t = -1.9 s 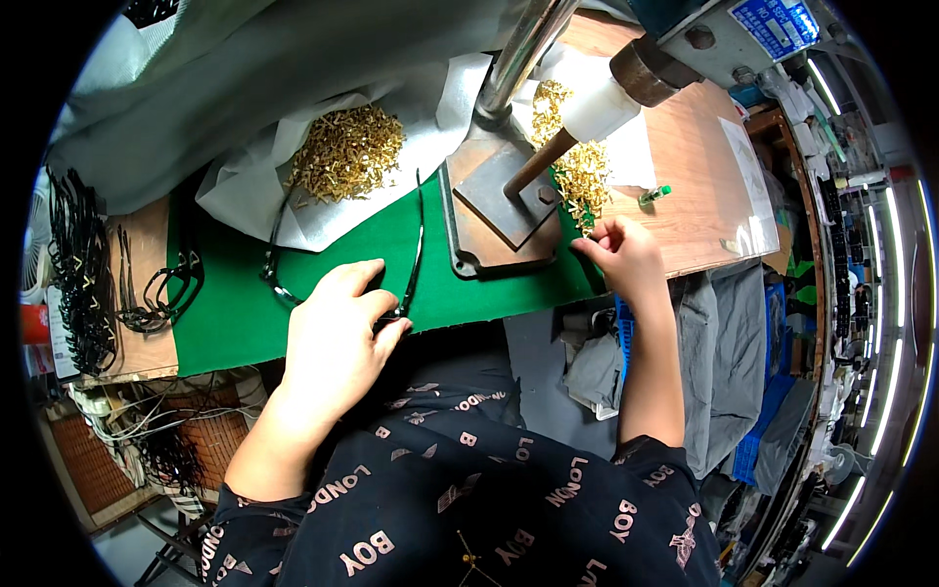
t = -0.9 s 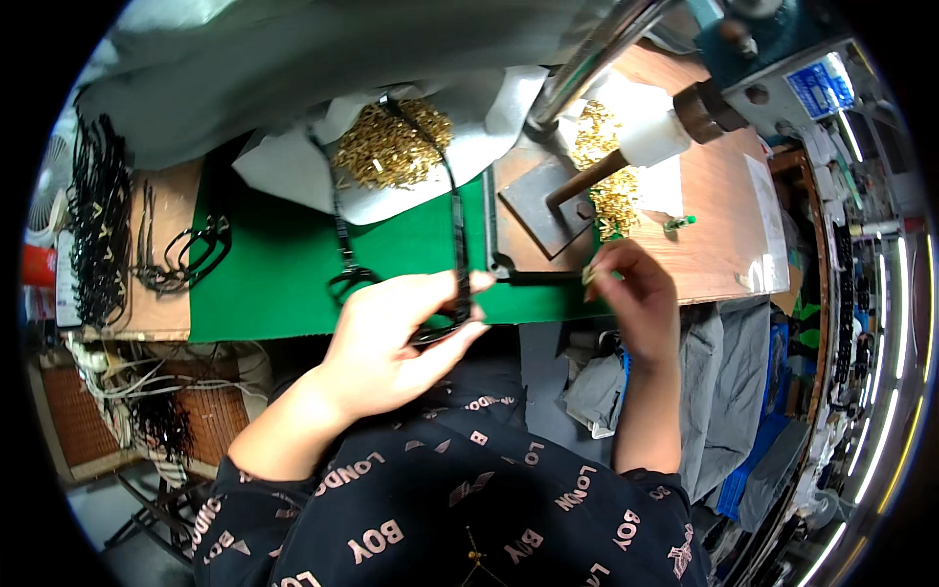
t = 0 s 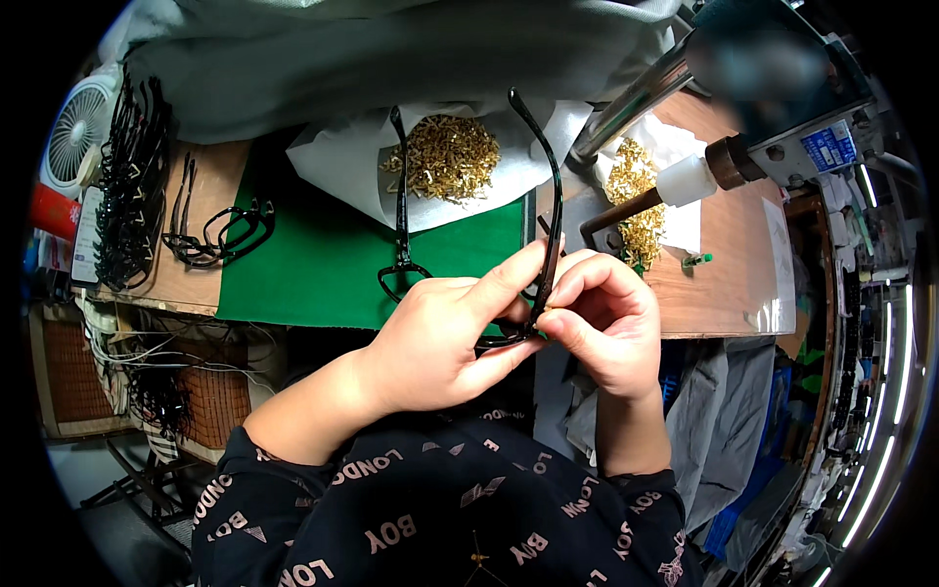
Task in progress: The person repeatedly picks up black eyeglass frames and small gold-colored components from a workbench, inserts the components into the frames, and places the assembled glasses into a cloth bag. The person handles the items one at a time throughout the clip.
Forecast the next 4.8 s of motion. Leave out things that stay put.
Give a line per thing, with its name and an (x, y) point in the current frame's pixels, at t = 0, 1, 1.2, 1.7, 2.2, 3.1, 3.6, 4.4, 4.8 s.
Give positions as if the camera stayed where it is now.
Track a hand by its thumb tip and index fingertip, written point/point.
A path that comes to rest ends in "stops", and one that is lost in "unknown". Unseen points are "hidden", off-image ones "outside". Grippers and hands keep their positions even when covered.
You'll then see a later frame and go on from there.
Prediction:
black eyeglass frame: (472, 279) (629, 178) (607, 185) (238, 241) hidden hidden hidden hidden hidden
black eyeglass frame: hidden hidden hidden hidden hidden (333, 305) (350, 312) (257, 293) (442, 248)
metal press lever with red tip: hidden hidden (870, 188) (889, 169) (889, 169) (889, 169) hidden hidden hidden
left hand: (521, 344)/(546, 238) (706, 215)/(691, 154) (669, 235)/(659, 134) (281, 261)/(262, 242) outside (388, 331)/(414, 310) (308, 324)/(311, 283) (274, 386)/(285, 323) (471, 322)/(492, 230)

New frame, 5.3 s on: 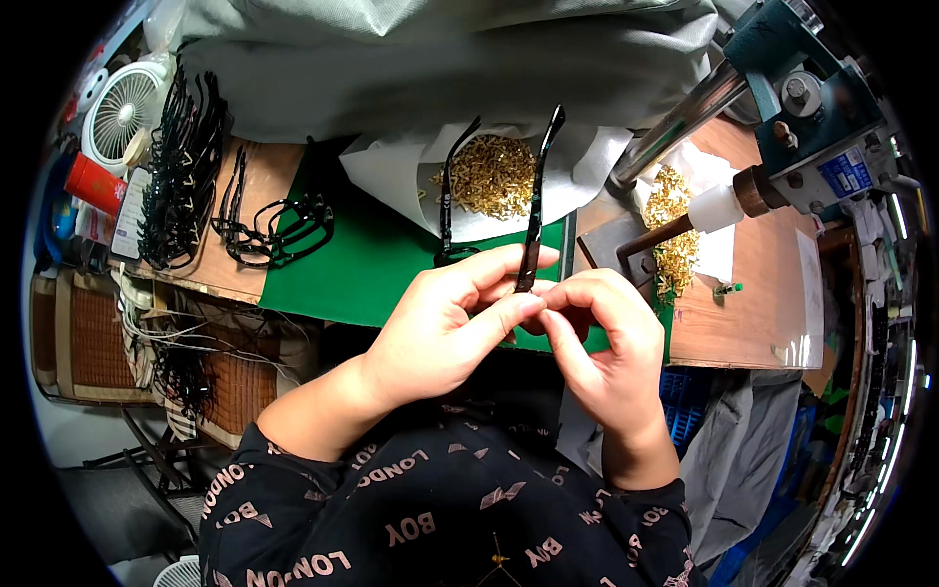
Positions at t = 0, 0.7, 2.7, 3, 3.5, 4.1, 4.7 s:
black eyeglass frame: (493, 249) (533, 256) (533, 276) (439, 281) (436, 282) (480, 282) (478, 273)
left hand: (531, 301)/(545, 250) (512, 299)/(530, 247) (441, 185)/(495, 180) (378, 244)/(364, 206) (496, 310)/(500, 285) (529, 334)/(542, 239) (533, 337)/(545, 229)
right hand: (546, 314)/(550, 297) (546, 323)/(551, 313) (689, 310)/(691, 303) (654, 318)/(660, 316) (657, 317)/(666, 317) (563, 346)/(579, 326) (574, 324)/(588, 307)

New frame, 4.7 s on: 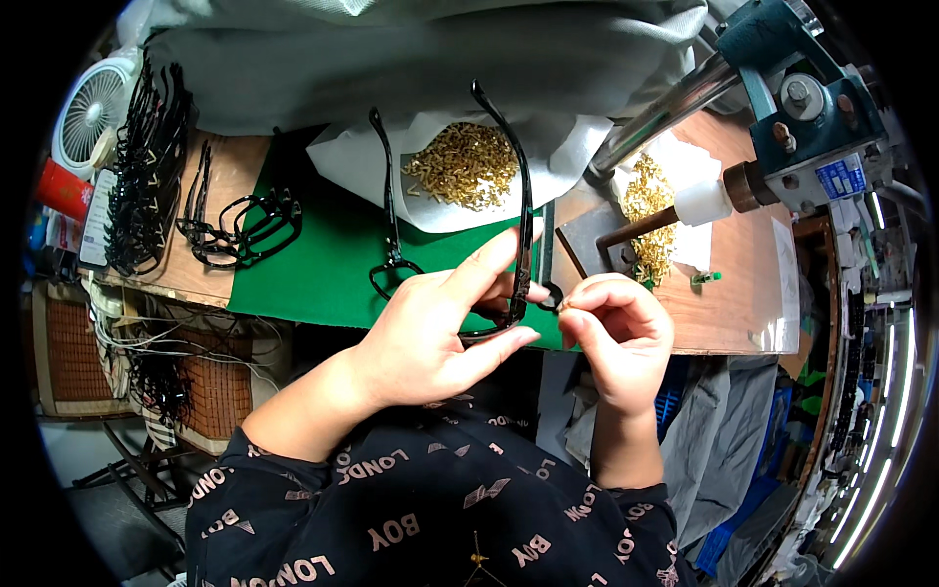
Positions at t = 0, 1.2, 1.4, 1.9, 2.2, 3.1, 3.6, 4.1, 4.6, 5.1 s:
black eyeglass frame: (455, 270) (657, 199) (620, 225) (271, 235) hidden hidden hidden hidden hidden hidden
black eyeglass frame: hidden hidden hidden hidden hidden hidden (240, 182) (227, 272) (312, 248) (397, 223)
metal press lever with red tip: hidden (883, 251) (898, 237) hidden hidden hidden hidden hidden hidden hidden
left hand: (513, 333)/(525, 221) (720, 241)/(692, 178) (649, 281)/(660, 180) (305, 275)/(286, 272) (320, 77)/(287, 54) outside unknown

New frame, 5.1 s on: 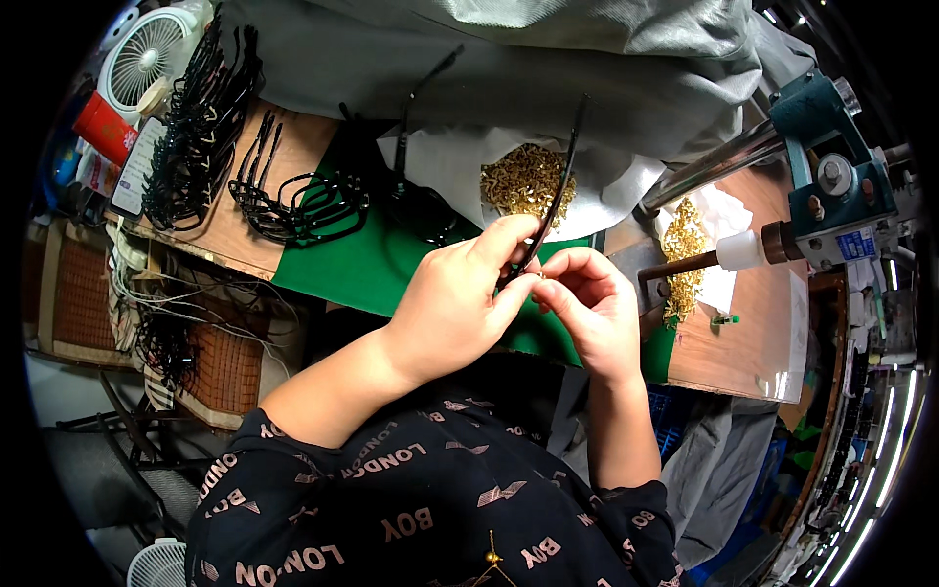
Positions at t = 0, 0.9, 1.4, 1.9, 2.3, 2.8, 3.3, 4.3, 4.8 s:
black eyeglass frame: (472, 227) (647, 264) (721, 232) (718, 259) (454, 275) (464, 280) (510, 279) (593, 302) (709, 253)
left hand: (524, 280)/(536, 227) (652, 289)/(660, 243) (755, 284)/(756, 226) (735, 268)/(734, 210) (395, 210)/(414, 196) (524, 320)/(526, 292) (560, 324)/(576, 296) (600, 370)/(649, 278) (756, 291)/(746, 236)
right hand: (541, 283)/(545, 274) (646, 337)/(644, 304) (859, 321)/(860, 283) unknown

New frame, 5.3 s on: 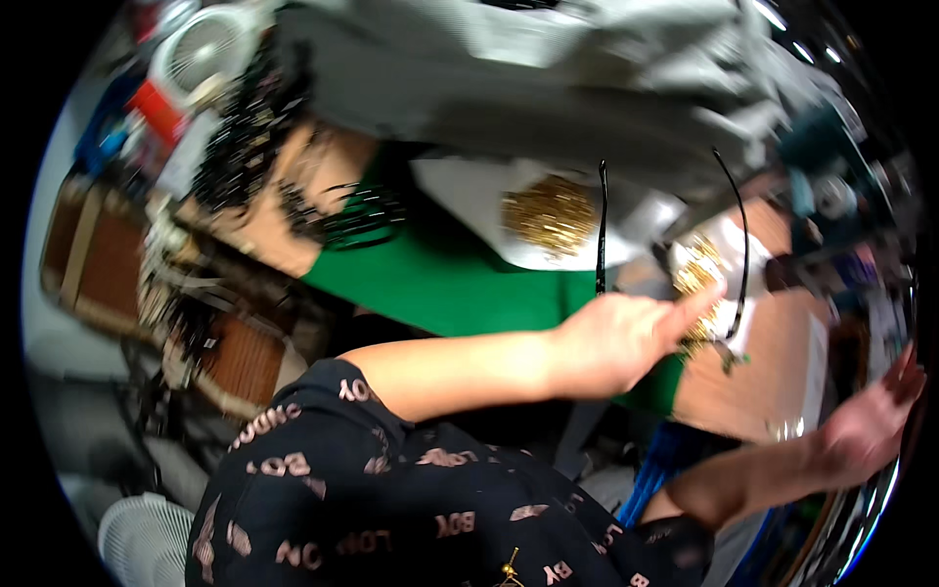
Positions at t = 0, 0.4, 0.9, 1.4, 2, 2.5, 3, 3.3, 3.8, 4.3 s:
black eyeglass frame: (668, 301) (366, 248) hidden hidden hidden hidden hidden hidden hidden hidden
small stack of black eyeglass frames: (340, 211) (340, 211) (333, 224) (294, 231) hidden hidden hidden hidden hidden hidden
large stack of black eyeglass frames: (249, 132) (249, 132) (249, 132) (249, 132) (253, 143) (248, 185) (257, 309) (720, 454) (777, 288) (742, 240)
left hand: (652, 347)/(705, 274) (391, 282)/(387, 233) (369, 256)/(371, 212) (209, 219)/(200, 212) (226, 170)/(221, 180) (215, 212)/(216, 217) (177, 355)/(169, 285) (690, 437)/(685, 405) (771, 239)/(760, 235) (740, 178)/(716, 177)

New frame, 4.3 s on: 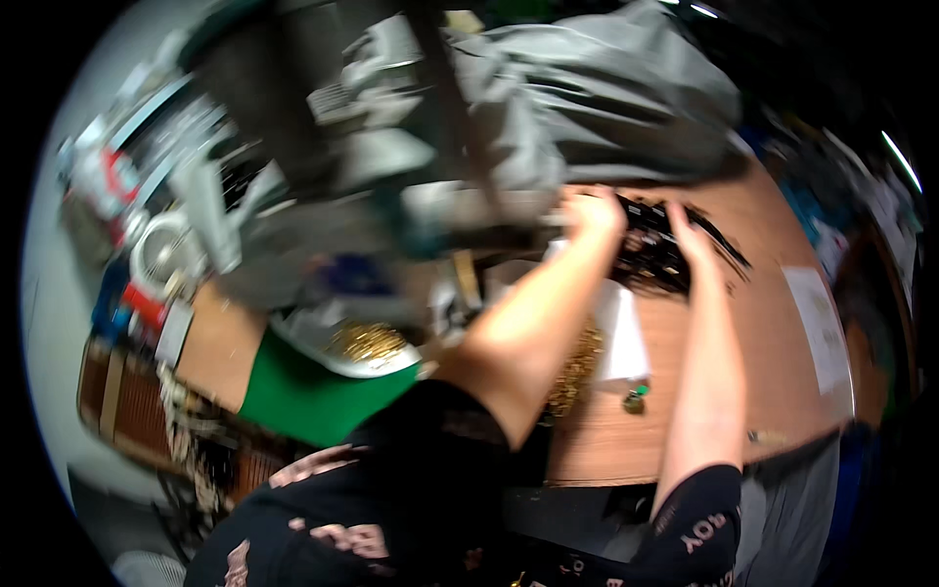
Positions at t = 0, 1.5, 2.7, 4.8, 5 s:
black eyeglass frame: hidden hidden (267, 380) (373, 347) (347, 351)
large stack of black eyeglass frames: (653, 247) (451, 269) (451, 269) hidden hidden
metal press lever with red tip: (455, 110) (455, 110) hidden hidden (320, 42)
right hand: (669, 203)/(688, 226) (464, 391)/(461, 378) (378, 355)/(377, 337) unknown

